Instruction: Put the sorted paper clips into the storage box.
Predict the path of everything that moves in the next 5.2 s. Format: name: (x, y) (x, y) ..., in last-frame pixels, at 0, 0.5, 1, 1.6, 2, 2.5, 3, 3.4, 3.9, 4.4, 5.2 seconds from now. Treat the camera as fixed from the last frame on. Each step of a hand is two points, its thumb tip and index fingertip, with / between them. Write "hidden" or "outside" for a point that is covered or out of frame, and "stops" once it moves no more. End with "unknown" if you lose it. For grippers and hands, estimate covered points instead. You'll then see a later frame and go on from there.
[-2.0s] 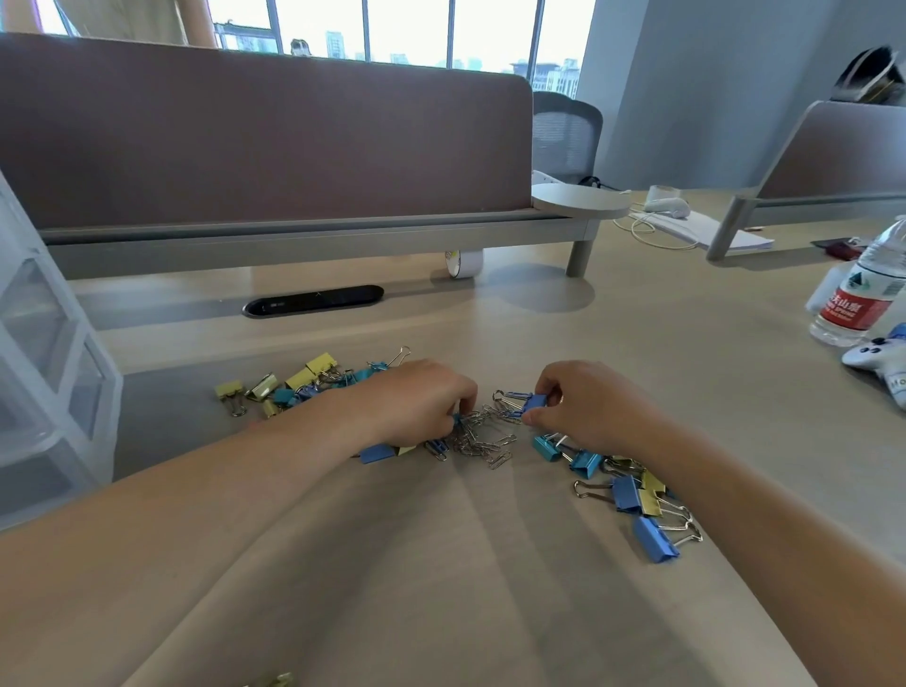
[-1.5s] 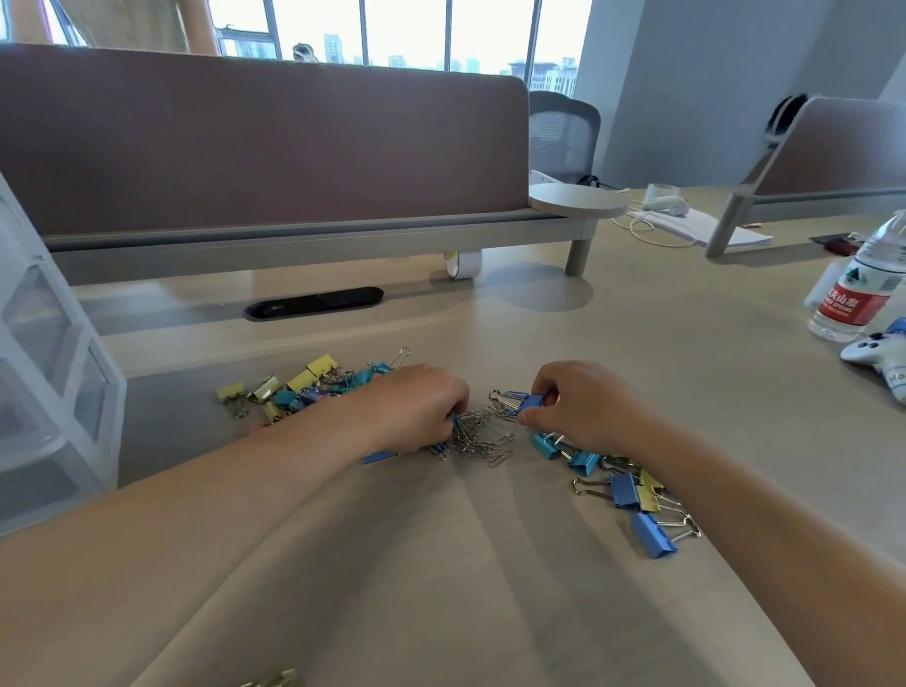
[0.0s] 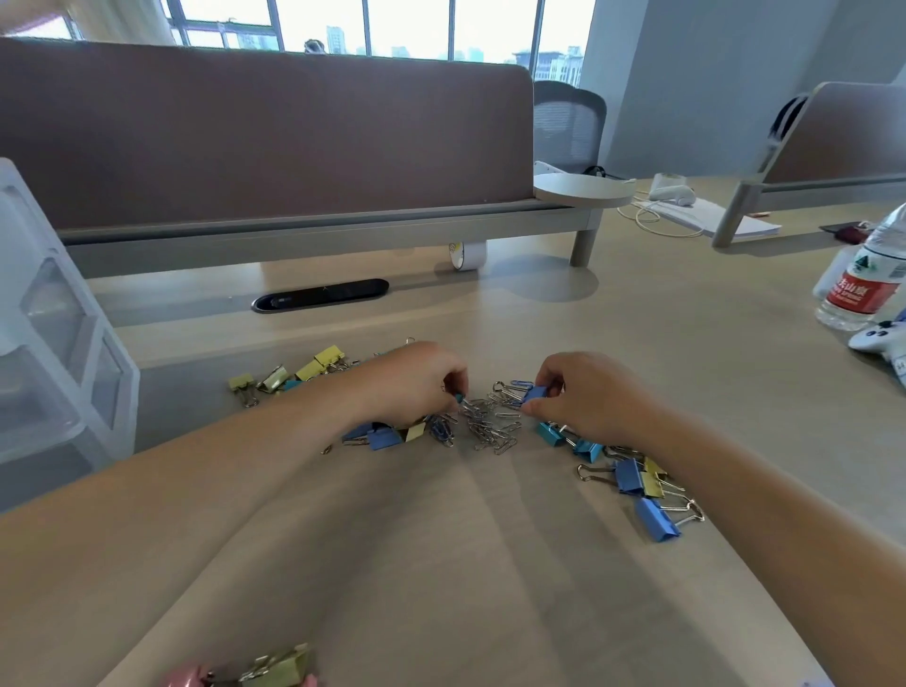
blue binder clip: (535, 395) (615, 402) hidden hidden hidden hidden hidden hidden hidden hidden hidden
teal binder clip: (459, 399) (579, 438) (602, 447) (602, 447) (602, 447) (602, 447) (619, 447) hidden hidden hidden hidden
yellow binder clip: hidden hidden (589, 405) hidden hidden hidden (615, 407) (639, 409) (635, 414) (630, 420) (630, 420)
bunch of silver paper clips: (490, 425) (490, 425) (490, 425) (490, 425) (490, 425) (490, 425) (490, 425) (490, 425) (490, 425) (487, 423) (510, 507)
left hand: (461, 400)/(465, 390) (556, 411)/(559, 410) (563, 406)/(571, 401) (486, 388)/(495, 393) (470, 403)/(479, 409) (509, 400)/(514, 404) (602, 459)/(602, 427) (604, 454)/(606, 442) (489, 387)/(499, 393) (439, 397)/(456, 408) (474, 400)/(468, 390)
right hand: (519, 402)/(538, 394) (589, 404)/(610, 400) (617, 413)/(611, 394) (588, 435)/(561, 425) (560, 395)/(529, 393) (602, 381)/(580, 380) (601, 424)/(602, 405) (638, 411)/(636, 406) (573, 412)/(569, 421) (493, 435)/(479, 413) (532, 426)/(523, 423)

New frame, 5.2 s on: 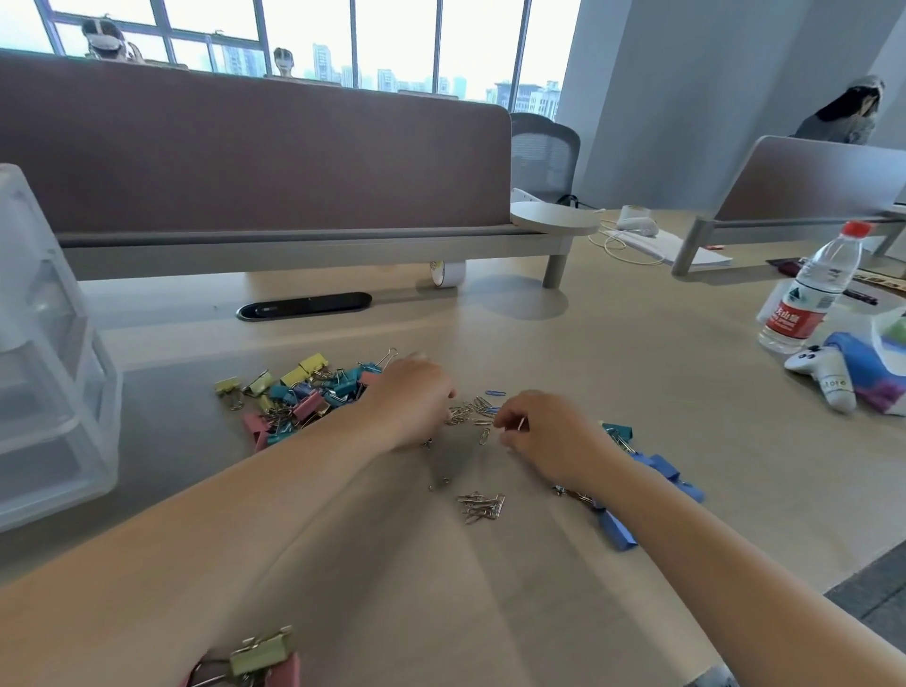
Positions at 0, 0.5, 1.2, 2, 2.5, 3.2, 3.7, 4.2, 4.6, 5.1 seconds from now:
yellow binder clip: (395, 434) (395, 434) (395, 434) (395, 434) (395, 434) (395, 434) (371, 433) (337, 432) (261, 549) (174, 676)
blue binder clip: hidden hidden hidden hidden hidden (411, 412) (407, 409) (407, 406) (355, 535) (281, 631)
left hand: (450, 407)/(445, 398) (449, 418)/(460, 422) (452, 428)/(464, 434) (447, 386)/(461, 394) (459, 454)/(478, 447) (406, 409)/(411, 396) (388, 420)/(380, 421) (343, 421)/(341, 424) (300, 526)/(291, 522) (280, 514)/(286, 518)
right hand: (504, 432)/(495, 429) (497, 435)/(481, 436) (518, 429)/(497, 426) (468, 415)/(453, 422) (512, 441)/(493, 449) (450, 418)/(442, 411) (412, 406)/(407, 392) (407, 405)/(412, 403) (357, 528)/(365, 507) (351, 440)/(381, 448)

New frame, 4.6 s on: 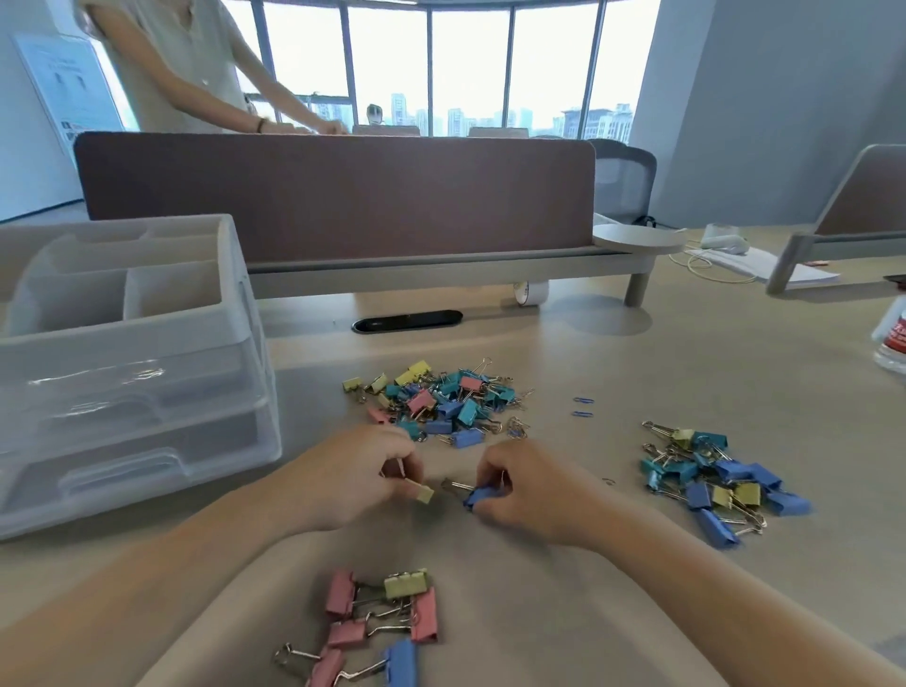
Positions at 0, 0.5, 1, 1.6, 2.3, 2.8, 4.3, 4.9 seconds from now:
yellow binder clip: (419, 492) (375, 563) stops
blue binder clip: (481, 496) (433, 565) stops
blue binder clip: (467, 438) (466, 435) (477, 431) (461, 467) (447, 509) (435, 547) stops
teal binder clip: (408, 426) (408, 426) (409, 427) (410, 428) (400, 479) (369, 529) stops
blue binder clip: hidden hidden hidden hidden hidden hidden (465, 473) (462, 524)
left hand: (428, 492)/(422, 488) (414, 480)/(416, 485) (415, 429)/(413, 408) (414, 423)/(426, 393) (408, 481)/(417, 457) (392, 480)/(389, 487) (424, 481)/(433, 476) (418, 427)/(413, 435)
right hand: (472, 500)/(477, 485) (462, 430)/(486, 438) (454, 427)/(490, 431) (446, 475)/(465, 467) (440, 504)/(450, 503) (443, 470)/(443, 477) (461, 473)/(469, 470) (486, 456)/(488, 466)

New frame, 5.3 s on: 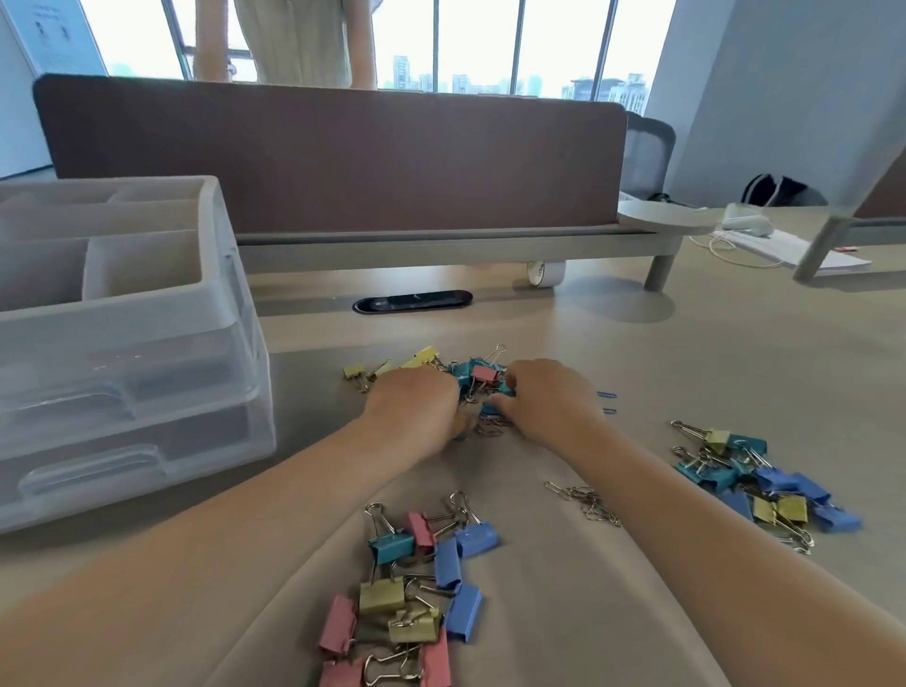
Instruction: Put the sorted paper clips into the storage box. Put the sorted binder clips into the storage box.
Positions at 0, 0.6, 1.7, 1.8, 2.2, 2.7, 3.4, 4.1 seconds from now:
teal binder clip: (491, 408) hidden (426, 502) stops
left hand: (472, 412)/(435, 408) (426, 396)/(401, 405) (414, 431)/(417, 442) (423, 420)/(436, 417) (441, 416)/(452, 415) (437, 420)/(432, 434) (470, 432)/(459, 433) (500, 445)/(518, 452)
right hand: (492, 392)/(513, 390) (471, 403)/(492, 390) (476, 436)/(454, 436) (503, 420)/(480, 421) (507, 423)/(493, 418) (500, 441)/(496, 444) (543, 420)/(534, 423) (529, 435)/(518, 431)

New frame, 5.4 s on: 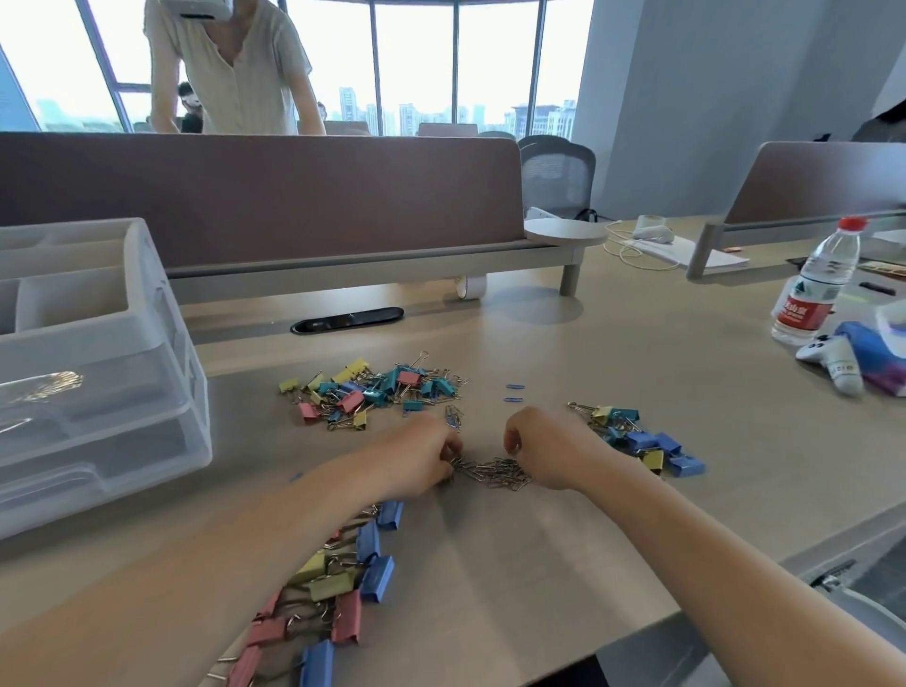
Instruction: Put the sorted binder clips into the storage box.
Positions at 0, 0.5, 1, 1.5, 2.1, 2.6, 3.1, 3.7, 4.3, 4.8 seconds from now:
bunch of silver paper clips: (494, 473) (478, 492) stops
left hand: (450, 463)/(465, 451) (451, 465)/(467, 463) (453, 465)/(467, 468) (437, 412)/(450, 410) (437, 426)/(448, 429) (438, 423)/(441, 416) (435, 423)/(443, 421) (418, 404)/(423, 405) (411, 415)/(418, 419) (416, 416)/(419, 419)
right hand: (534, 448)/(515, 456) (492, 462)/(471, 466) (496, 455)/(477, 466) (469, 417)/(457, 417) (465, 424)/(454, 421) (466, 423)/(459, 419) (458, 428)/(460, 416) (458, 421)/(458, 411) (442, 427)/(442, 405) (456, 426)/(453, 417)

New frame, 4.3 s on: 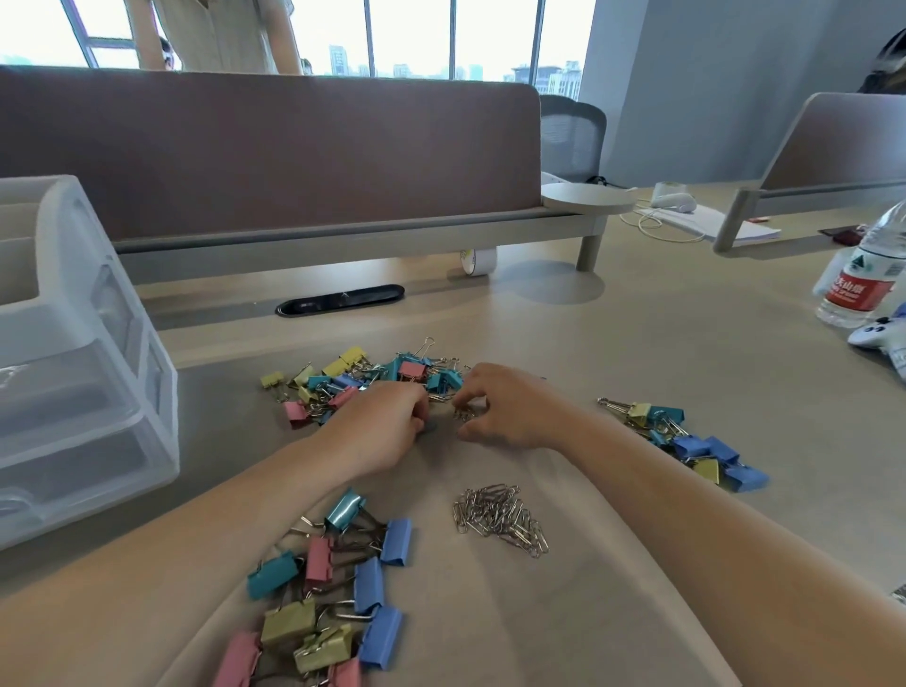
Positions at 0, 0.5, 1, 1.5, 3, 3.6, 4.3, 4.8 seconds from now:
small teal binder clip: hidden hidden hidden hidden (433, 379) (443, 375) (543, 390) (579, 398)
small teal binder clip: hidden hidden hidden hidden (457, 381) (459, 370) (565, 398) (597, 403)
left hand: (417, 416)/(425, 420) (423, 417)/(427, 420) (430, 426)/(433, 432) (447, 417)/(452, 420) (419, 380)/(412, 374) (446, 377)/(441, 365) (541, 391)/(550, 381) (545, 377)/(567, 375)
right hand: (453, 430)/(452, 402) (470, 429)/(467, 418) (486, 476)/(475, 476) (517, 406)/(504, 410) (466, 382)/(452, 365) (458, 367)/(453, 359) (578, 394)/(554, 388) (608, 378)/(585, 365)

